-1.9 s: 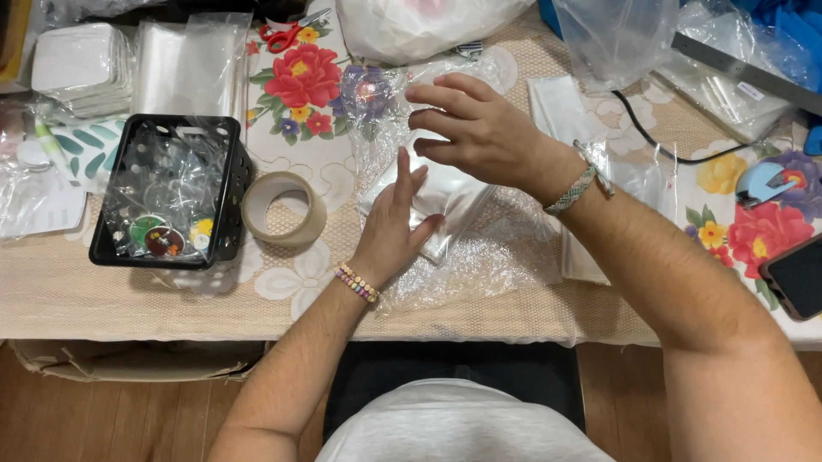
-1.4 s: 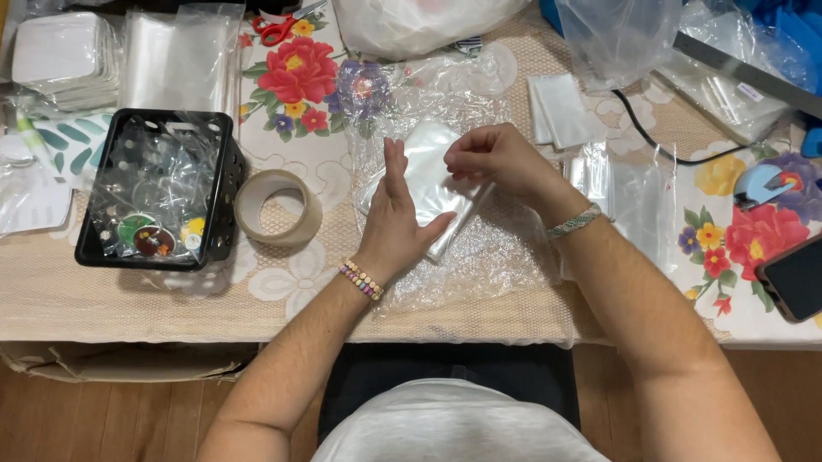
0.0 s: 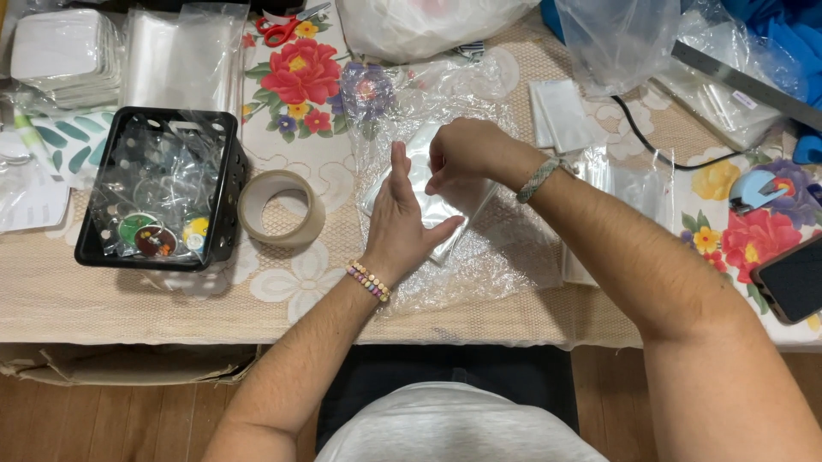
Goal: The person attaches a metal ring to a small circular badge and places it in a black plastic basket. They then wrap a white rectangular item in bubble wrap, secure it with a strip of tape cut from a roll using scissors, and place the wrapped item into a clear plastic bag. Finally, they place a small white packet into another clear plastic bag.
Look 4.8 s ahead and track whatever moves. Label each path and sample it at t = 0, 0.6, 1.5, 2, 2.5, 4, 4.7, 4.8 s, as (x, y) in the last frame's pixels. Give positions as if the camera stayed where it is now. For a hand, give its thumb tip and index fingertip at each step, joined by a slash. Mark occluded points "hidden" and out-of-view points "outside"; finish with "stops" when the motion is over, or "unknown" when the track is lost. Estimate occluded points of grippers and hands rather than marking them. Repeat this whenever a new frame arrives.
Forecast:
folded stack of whitish clear plastic sleeves: (430, 191) (432, 191) (447, 198) (439, 196) (435, 195) (582, 138) (556, 277) (572, 263)
clear bubble wrap bag: (460, 218) (460, 218) (460, 218) (460, 218) (460, 218) (451, 192) (458, 160) (465, 160)
left hand: (457, 219)/(392, 144) (460, 219)/(397, 143) (456, 181)/(476, 139) (461, 181)/(465, 139) (432, 205)/(441, 175) (434, 307)/(444, 295) (422, 236)/(480, 182) (433, 248)/(492, 193)
right hand: (427, 192)/(438, 176) (423, 194)/(454, 125) (464, 187)/(466, 134) (422, 226)/(451, 156) (443, 243)/(456, 166) (590, 169)/(599, 141) (597, 296)/(590, 261) (600, 282)/(595, 252)

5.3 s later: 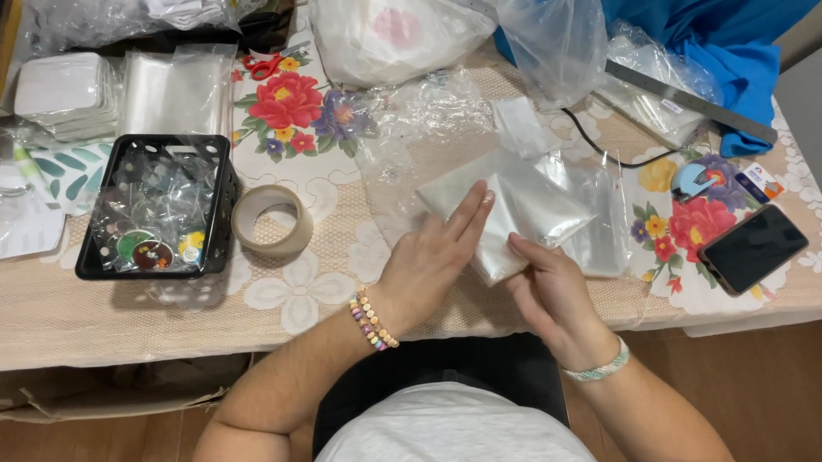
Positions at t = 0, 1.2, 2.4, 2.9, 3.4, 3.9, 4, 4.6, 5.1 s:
folded stack of whitish clear plastic sleeves: (507, 209) (382, 129) stops
clear bubble wrap bag: (430, 160) (428, 174) (429, 183) stops
strip of clear tape: hidden hidden hidden (160, 279) (156, 268) (217, 232) (258, 224) (434, 162) (590, 158)
left hand: (439, 255)/(485, 200) (388, 268)/(451, 219) (70, 313)/(81, 309) (136, 294)/(143, 296) (124, 276)/(127, 277) (205, 248)/(196, 249) (249, 237)/(238, 236) (418, 167)/(405, 160) (526, 263)/(528, 227)
right hand: (511, 234)/(511, 212) (379, 224)/(392, 191) (447, 237)/(435, 211) (376, 256)/(360, 229) (346, 264)/(321, 234) (244, 229)/(228, 204) (276, 235)/(256, 195) (457, 156)/(458, 150) (594, 200)/(644, 149)

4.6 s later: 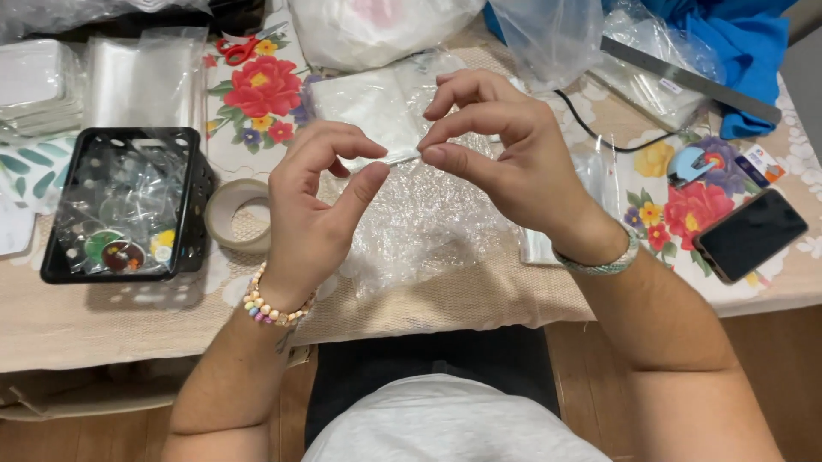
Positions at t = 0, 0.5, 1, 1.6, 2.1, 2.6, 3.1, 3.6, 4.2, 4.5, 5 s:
stack of shiny clear plastic sleeves: (578, 199) (578, 199) (572, 207) (575, 171) (419, 169) (420, 170) (427, 152) (413, 216) (426, 202) (427, 166) (435, 153)
strip of clear tape: (402, 155) (579, 144) (577, 150) (593, 130) (421, 132) (422, 132) (431, 128) (412, 257) hidden hidden hidden
left hand: (386, 161)/(373, 154) (510, 256)/(514, 218) (560, 183)/(516, 158) (540, 149)/(544, 123) (376, 138)/(383, 117) (358, 120)/(366, 116) (364, 105)/(372, 107) (354, 243)/(365, 245) (364, 157)/(378, 158) (365, 104)/(379, 107) (360, 84)/(372, 85)
right hand: (426, 149)/(428, 142) (583, 188)/(636, 134) (596, 178)/(654, 143) (654, 154)/(747, 97) (470, 137)/(516, 85) (491, 123)/(528, 89) (496, 126)/(540, 89) (468, 257)/(488, 237) (424, 215)/(464, 170) (463, 152)/(501, 121) (503, 123)/(533, 106)

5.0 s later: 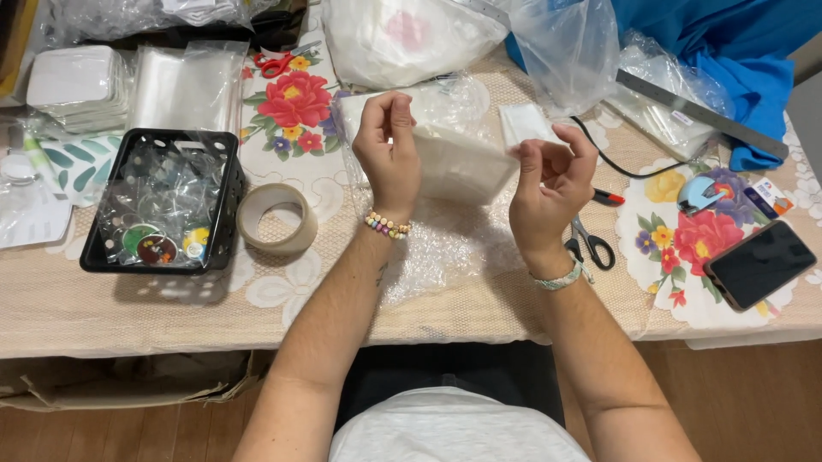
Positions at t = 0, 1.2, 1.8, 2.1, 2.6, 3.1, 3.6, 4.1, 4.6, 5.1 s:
stack of shiny clear plastic sleeves: (462, 164) (444, 226) stops
left hand: (397, 96)/(408, 98) (387, 236)/(384, 241) (391, 229)/(384, 236) (404, 230)/(397, 219) (448, 269)/(401, 214) (464, 275)/(396, 211) (464, 275)/(394, 209) (464, 276)/(396, 210) (467, 274)/(401, 211) (416, 274)/(432, 251)
right hand: (529, 140)/(558, 125) (460, 270)/(468, 242) (454, 269)/(436, 233) (451, 273)/(442, 226) (452, 268)/(459, 209) (475, 229)/(470, 204) (438, 238)/(436, 243) (430, 240)/(434, 242) (460, 214)/(474, 199) (477, 207)/(493, 192)

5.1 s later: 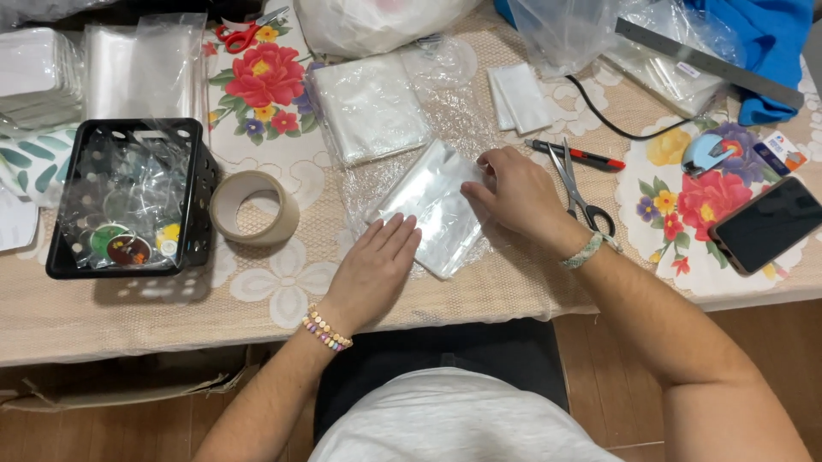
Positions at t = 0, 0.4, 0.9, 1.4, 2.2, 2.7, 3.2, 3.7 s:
stack of shiny clear plastic sleeves: (435, 208) (442, 211) (445, 117) (549, 119) (494, 219) (368, 97) (361, 107) (361, 107)
clear bubble wrap bag: (419, 154) (419, 154) (419, 154) (422, 164) (423, 149) (412, 143) (406, 154) (398, 170)
left hand: (405, 262)/(420, 236) (404, 248)/(418, 231) (408, 162)/(415, 150) (436, 271)/(438, 243) (446, 206)/(441, 203) (440, 228)/(451, 217) (448, 252)/(448, 230) (242, 276)/(249, 273)
right hand: (464, 187)/(482, 169) (472, 157)/(472, 183) (477, 203)/(464, 155) (613, 139)/(588, 125) (515, 223)/(508, 210) (389, 107)/(387, 107) (382, 188)/(417, 135) (371, 298)/(362, 281)

